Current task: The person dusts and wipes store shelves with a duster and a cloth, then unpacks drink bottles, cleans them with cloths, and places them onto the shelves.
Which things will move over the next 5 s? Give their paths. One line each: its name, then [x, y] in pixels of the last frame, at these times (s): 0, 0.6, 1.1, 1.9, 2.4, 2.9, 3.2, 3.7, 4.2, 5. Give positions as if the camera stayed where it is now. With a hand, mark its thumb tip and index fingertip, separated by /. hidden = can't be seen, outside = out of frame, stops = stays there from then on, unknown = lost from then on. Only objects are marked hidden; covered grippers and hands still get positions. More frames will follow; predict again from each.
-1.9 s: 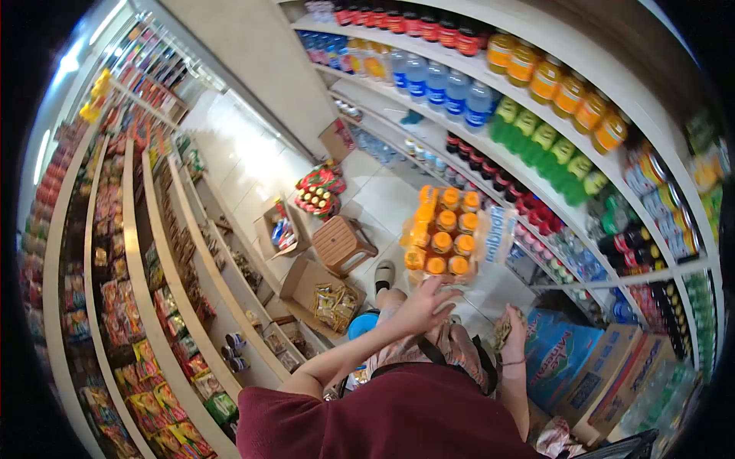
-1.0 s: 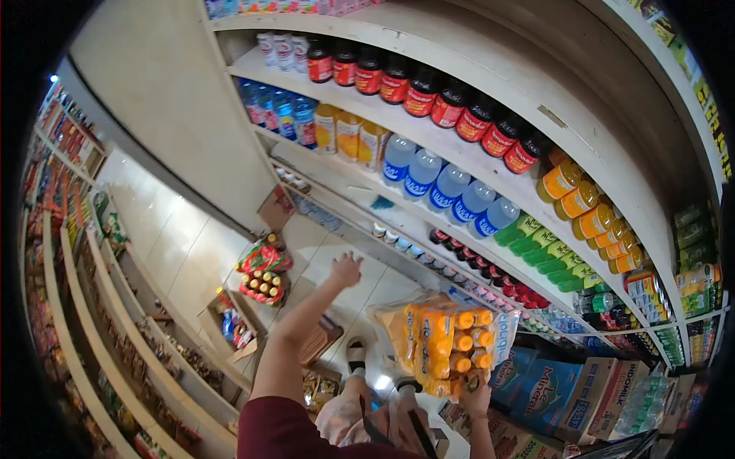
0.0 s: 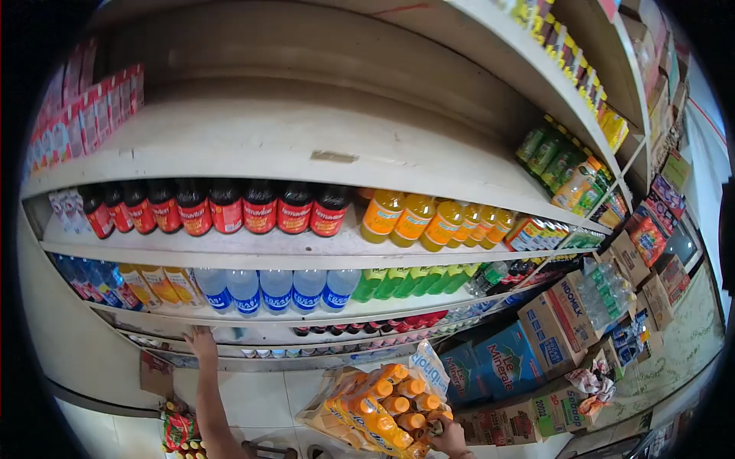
blue duster with white handle: [233, 333] [411, 26] [518, 129] [516, 143] [527, 126] [571, 151] [574, 161] [455, 90] [393, 102] [347, 76]
olive green cloth: [434, 428] [469, 411] [558, 284] [569, 226] [569, 227] [568, 227] [567, 227] [565, 229] [521, 341] [492, 406]
left hand: [201, 333]/[198, 325] [242, 138]/[230, 125] [486, 127]/[470, 124] [486, 119]/[485, 108] [487, 135]/[477, 136] [531, 175]/[523, 179] [525, 182]/[513, 188] [327, 122]/[301, 138] [267, 100]/[242, 107] [310, 48]/[315, 35]
right hand: [426, 433]/[434, 420] [462, 409]/[466, 399] [550, 283]/[554, 268] [563, 220]/[567, 209] [564, 219]/[568, 209] [564, 221]/[567, 209] [564, 219]/[566, 210] [562, 219]/[572, 206] [517, 340]/[515, 332] [491, 397]/[489, 397]

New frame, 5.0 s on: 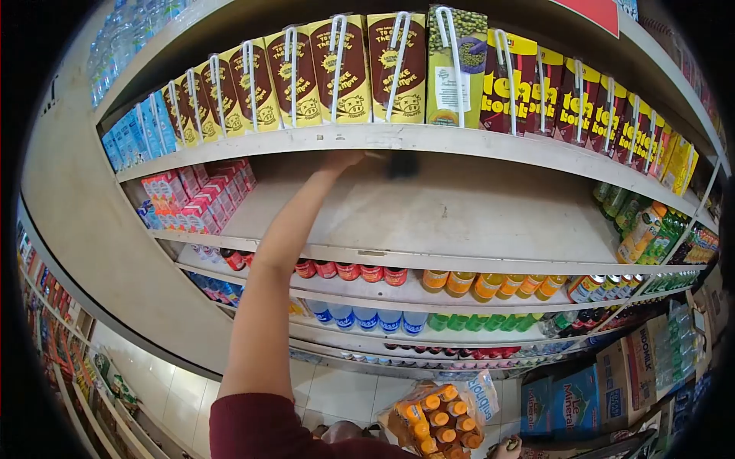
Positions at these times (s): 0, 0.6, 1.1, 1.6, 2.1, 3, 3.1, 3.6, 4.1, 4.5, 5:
blue duster with white handle: [397, 164] [346, 187] [297, 212] [348, 203] [449, 160] [515, 218] [494, 221] [529, 223] [584, 218] [558, 182] [437, 168]
olive green cloth: [509, 444] [510, 437] [516, 421] [512, 427] outside [556, 430] [555, 426] [552, 414] [559, 420] [558, 436] [556, 429]
left hand: [368, 139]/[369, 127] [294, 156]/[294, 140] [241, 208]/[234, 212] [298, 184]/[293, 177] [426, 151]/[428, 125] [498, 217]/[473, 225] [471, 218]/[446, 232] [521, 238]/[496, 245] [582, 218]/[563, 218] [545, 179]/[534, 167] [406, 191]/[393, 193]
right hand: [511, 436]/[511, 435] [509, 432]/[511, 429] [519, 411]/[519, 410] [514, 419]/[516, 417] outside [553, 425]/[555, 422] [551, 421]/[552, 418] [548, 411]/[550, 406] [557, 415]/[559, 411] [557, 430]/[556, 427] [554, 422]/[555, 421]

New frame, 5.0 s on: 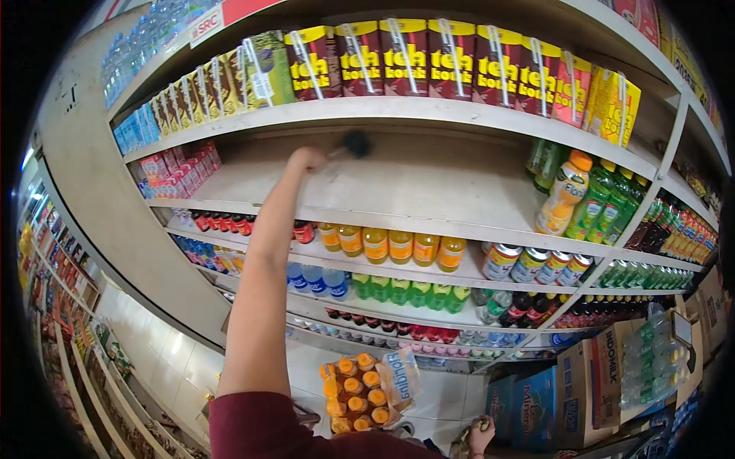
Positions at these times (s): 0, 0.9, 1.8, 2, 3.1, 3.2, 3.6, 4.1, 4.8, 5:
blue duster with white handle: [351, 146] [202, 182] hidden hidden hidden hidden hidden hidden hidden hidden
olive green cloth: [479, 428] [440, 412] outside outside hidden hidden hidden outside outside outside
white cloth with red stripes: outside outside outside outside outside outside outside outside [531, 391] [517, 400]
left hand: [321, 165]/[313, 168] [195, 194]/[186, 198] [284, 327]/[284, 325] [339, 385]/[342, 379] outside outside outside outside [516, 395]/[516, 363] [505, 420]/[496, 391]
right hand: [477, 420]/[480, 418] [434, 407]/[439, 402] outside outside outside outside outside outside outside outside/[572, 443]

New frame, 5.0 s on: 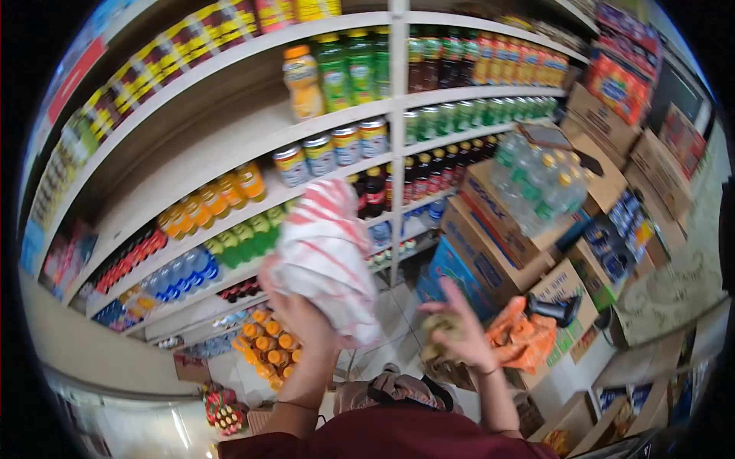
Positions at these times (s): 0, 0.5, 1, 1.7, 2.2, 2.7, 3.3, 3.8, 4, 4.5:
olive green cloth: [441, 336] [299, 330] [292, 167] [298, 140] [300, 141] [299, 142] [296, 136] stops
white cloth with red stripes: [325, 262] [239, 291] [226, 155] [233, 150] [241, 137] [166, 194] [107, 244] [145, 195] [156, 184] [76, 238]
left hand: [287, 275]/[273, 255] [239, 312]/[222, 286] [236, 169]/[235, 141] [242, 136]/[248, 125] [250, 126]/[257, 119] [168, 189]/[169, 182] [106, 237]/[102, 237] [145, 189]/[150, 183] [161, 182]/[167, 179] [96, 218]/[96, 217]
right hand: [431, 338]/[443, 283] [287, 336]/[274, 320] [287, 171]/[280, 147] [293, 138]/[286, 125] stops

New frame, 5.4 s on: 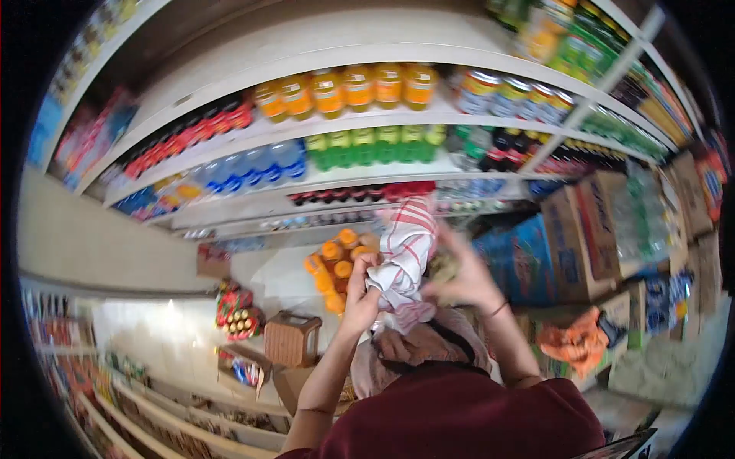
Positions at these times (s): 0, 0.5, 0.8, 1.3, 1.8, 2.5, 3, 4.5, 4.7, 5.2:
olive green cloth: [442, 271] [591, 385] [610, 357] [630, 351] [560, 311] [323, 363] [309, 338] [343, 286] stops
white cloth with red stripes: [404, 262] [599, 349] [586, 352] [598, 354] [608, 350] stops
orange Floridina juice bottle: hidden hidden hidden hidden hidden [385, 293] [383, 292] [355, 247] [358, 213] outside
left hand: [382, 280]/[380, 264] [560, 412]/[569, 389] unknown
right hand: [424, 285]/[435, 228] [612, 356]/[620, 351] [615, 349]/[629, 348] [628, 351]/[648, 344] [554, 322]/[579, 294] [387, 308]/[380, 286] [384, 303]/[381, 287] [355, 250]/[352, 228] [364, 208]/[367, 174] outside

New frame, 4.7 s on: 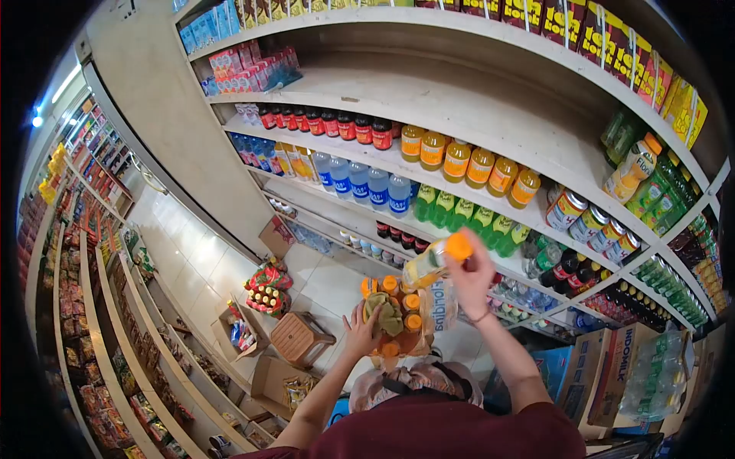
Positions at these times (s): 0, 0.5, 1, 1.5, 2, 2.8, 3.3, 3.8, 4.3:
olive green cloth: [384, 313] [384, 315] [386, 315] [392, 328] [392, 328] hidden hidden hidden hidden
orange Floridina juice bottle: [436, 260] [518, 103] [508, 96] stops
black-framed eyeglasses: hidden hidden hidden hidden outside [556, 454] hidden outside outside
right hand: [447, 255]/[461, 233] [516, 87]/[538, 70] [512, 58]/[519, 55] unknown

